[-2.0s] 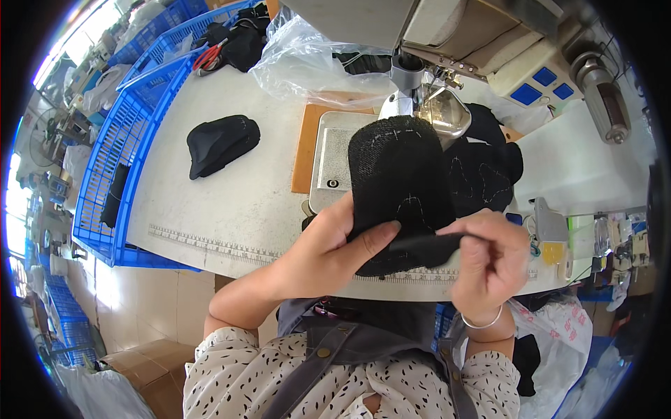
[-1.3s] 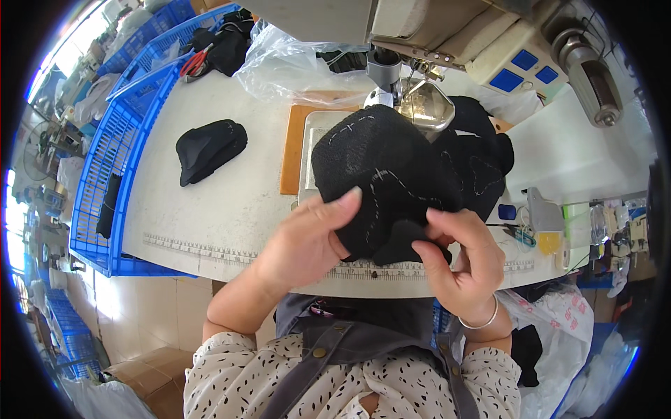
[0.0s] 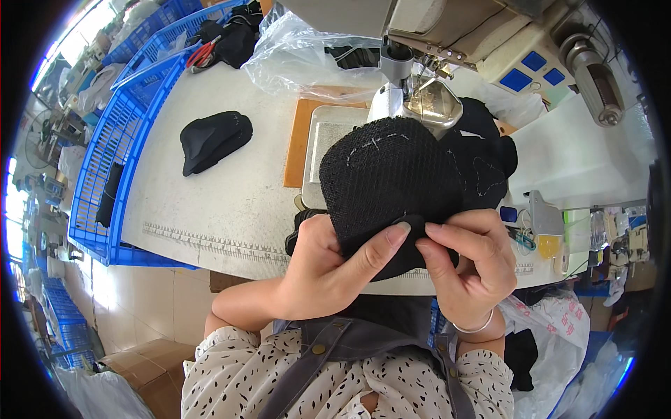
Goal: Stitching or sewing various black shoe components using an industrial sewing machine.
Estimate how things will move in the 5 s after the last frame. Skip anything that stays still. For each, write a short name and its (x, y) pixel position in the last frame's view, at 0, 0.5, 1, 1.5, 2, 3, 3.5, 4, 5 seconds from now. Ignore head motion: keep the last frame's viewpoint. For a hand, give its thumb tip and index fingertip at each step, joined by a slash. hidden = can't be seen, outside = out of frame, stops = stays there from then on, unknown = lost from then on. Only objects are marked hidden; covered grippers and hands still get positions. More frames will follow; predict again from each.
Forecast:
large black mesh shoe panel: (390, 191) (377, 180) (384, 179) (381, 181) (384, 181) (384, 184) stops
smooth black shoe overlay patch: (404, 246) (386, 238) (392, 233) (389, 232) (389, 225) (384, 228) (386, 231) (398, 244) (397, 240)
left hand: (399, 232)/(404, 231) (367, 199)/(381, 197) (371, 184)/(388, 186) (374, 182)/(388, 189) (374, 180)/(386, 188) (364, 173)/(380, 183) (375, 177)/(385, 192) (390, 215)/(380, 229) (388, 207)/(376, 218)
right hand: (417, 244)/(433, 225) (425, 257)/(447, 213) (445, 241)/(429, 246) (420, 252)/(426, 242) (413, 256)/(423, 248) (421, 260)/(417, 254) (431, 234)/(426, 242) (416, 264)/(420, 240) (417, 254)/(419, 243)

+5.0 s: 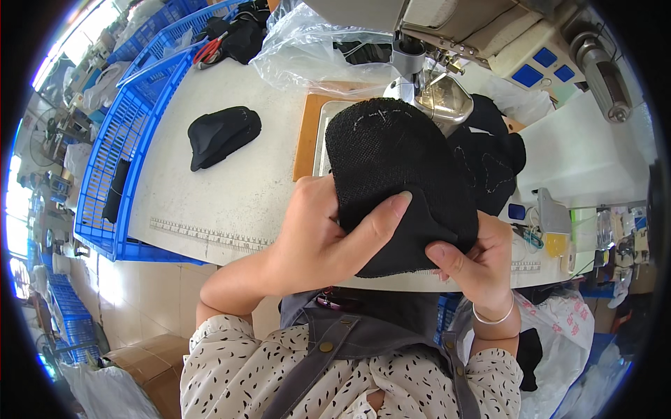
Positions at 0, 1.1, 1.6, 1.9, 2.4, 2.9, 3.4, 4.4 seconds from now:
large black mesh shoe panel: (401, 180) (392, 169) (393, 165) (395, 126) (409, 111) (408, 112) stops
smooth black shoe overlay patch: (409, 235) (400, 223) (398, 219) (386, 162) (405, 124) (404, 120) (401, 118) (402, 112)
left hand: (400, 201)/(388, 213) (386, 176)/(395, 173) (388, 170)/(395, 170) (383, 106)/(395, 112) (403, 86)/(397, 78) (401, 74)/(403, 70) (398, 88)/(395, 80) (379, 78)/(382, 118)
right hand: (428, 249)/(430, 238) (436, 247)/(445, 247) (439, 227)/(439, 238) (440, 166)/(437, 193) (444, 142)/(445, 164) (442, 139)/(440, 162) (441, 136)/(439, 160) (448, 131)/(439, 158)

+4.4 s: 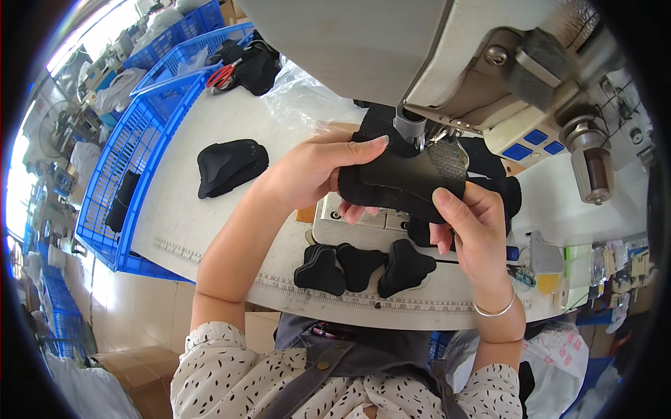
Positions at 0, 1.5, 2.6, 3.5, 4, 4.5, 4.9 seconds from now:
large black mesh shoe panel: (404, 166) (405, 161) (412, 165) (411, 165) (410, 164) (413, 157) (412, 153)
left hand: (382, 137)/(382, 173) (402, 172)/(397, 183) (400, 174)/(389, 189) (402, 184)/(392, 181) (395, 179)/(386, 173) (386, 152)/(379, 160) (383, 142)/(377, 148)
right hand: (442, 190)/(432, 213) (434, 200)/(428, 186) (446, 201)/(450, 201) (447, 207)/(444, 200) (450, 203)/(449, 194) (437, 198)/(433, 188) (428, 198)/(428, 188)

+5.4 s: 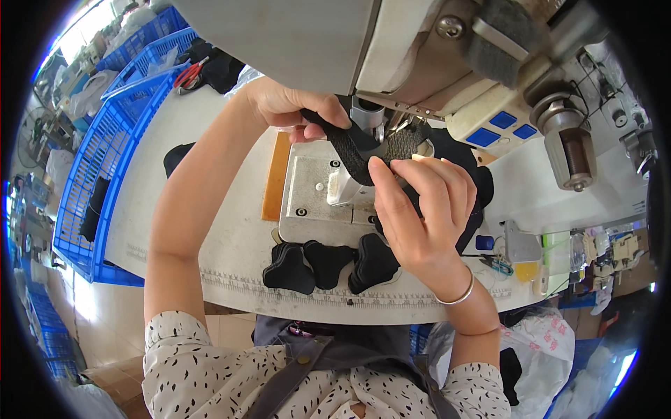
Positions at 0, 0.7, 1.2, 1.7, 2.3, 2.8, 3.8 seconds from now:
large black mesh shoe panel: (372, 141) (365, 142) (361, 145) (348, 143) (344, 139) (337, 141) (331, 174)
smooth black shoe overlay patch: (365, 141) (357, 129) (359, 134) (344, 131) (338, 130) (341, 141) (349, 162)
left hand: (344, 121)/(331, 124) (344, 111)/(328, 115) (342, 118)/(330, 129) (331, 137)/(328, 152) (335, 137)/(335, 152) (342, 152)/(351, 151) (381, 190)/(382, 173)
right hand: (389, 184)/(384, 169) (389, 177)/(387, 154) (394, 176)/(391, 152) (406, 179)/(397, 157) (412, 176)/(405, 155) (417, 175)/(412, 149) (422, 178)/(411, 153)

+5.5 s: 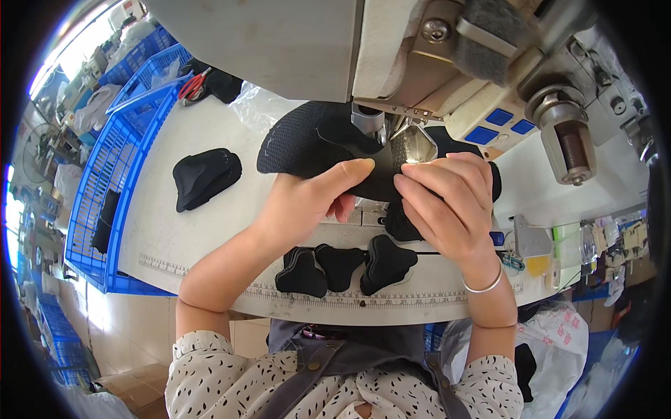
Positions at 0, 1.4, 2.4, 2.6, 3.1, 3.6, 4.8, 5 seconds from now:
large black mesh shoe panel: (338, 152) (330, 142) (335, 180) (334, 181) (354, 192) (378, 191) (381, 188) (381, 185)
smooth black shoe overlay patch: (359, 145) (339, 123) (334, 141) (335, 143) (338, 155) (352, 167) (357, 167) (357, 164)
left hand: (356, 174)/(366, 178) (355, 152)/(373, 153) (331, 164)/(332, 147) (336, 170)/(345, 151) (353, 179)/(358, 161) (388, 198)/(388, 189) (388, 188)/(386, 184) (390, 184)/(388, 182)
right hand: (412, 192)/(411, 181) (420, 179)/(411, 156) (422, 180)/(411, 157) (420, 181)/(410, 158) (426, 179)/(415, 158) (450, 169)/(433, 153) (432, 194)/(421, 185) (432, 188)/(423, 181)

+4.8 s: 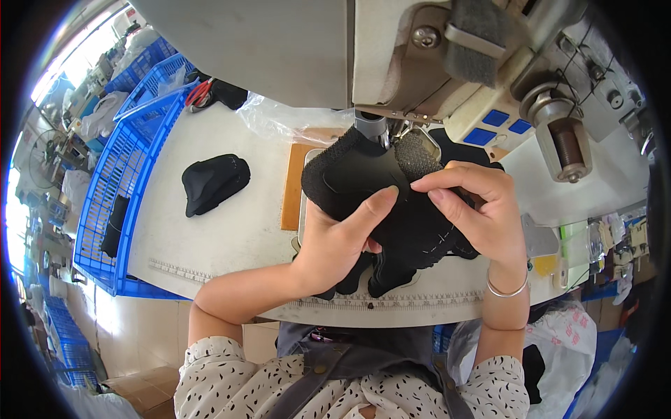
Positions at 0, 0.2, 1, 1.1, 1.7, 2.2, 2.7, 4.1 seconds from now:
large black mesh shoe panel: (386, 191) (385, 188) (381, 184) (382, 182) (379, 170) (377, 163) (372, 160) (366, 166)
smooth black shoe overlay patch: (362, 171) (361, 168) (356, 145) (357, 144) (348, 128) (344, 128) (338, 139) (348, 152)
left hand: (392, 191)/(391, 186) (394, 187)/(392, 185) (380, 165)/(376, 163) (377, 164)/(375, 162) (364, 141)/(372, 148) (368, 145)/(370, 150) (370, 157)/(369, 162) (344, 166)/(349, 170)
right hand: (436, 195)/(425, 187) (436, 190)/(427, 183) (427, 192)/(414, 181) (424, 196)/(413, 183) (418, 184)/(407, 170) (435, 158)/(425, 148) (438, 135)/(442, 132) (432, 173)/(425, 152)

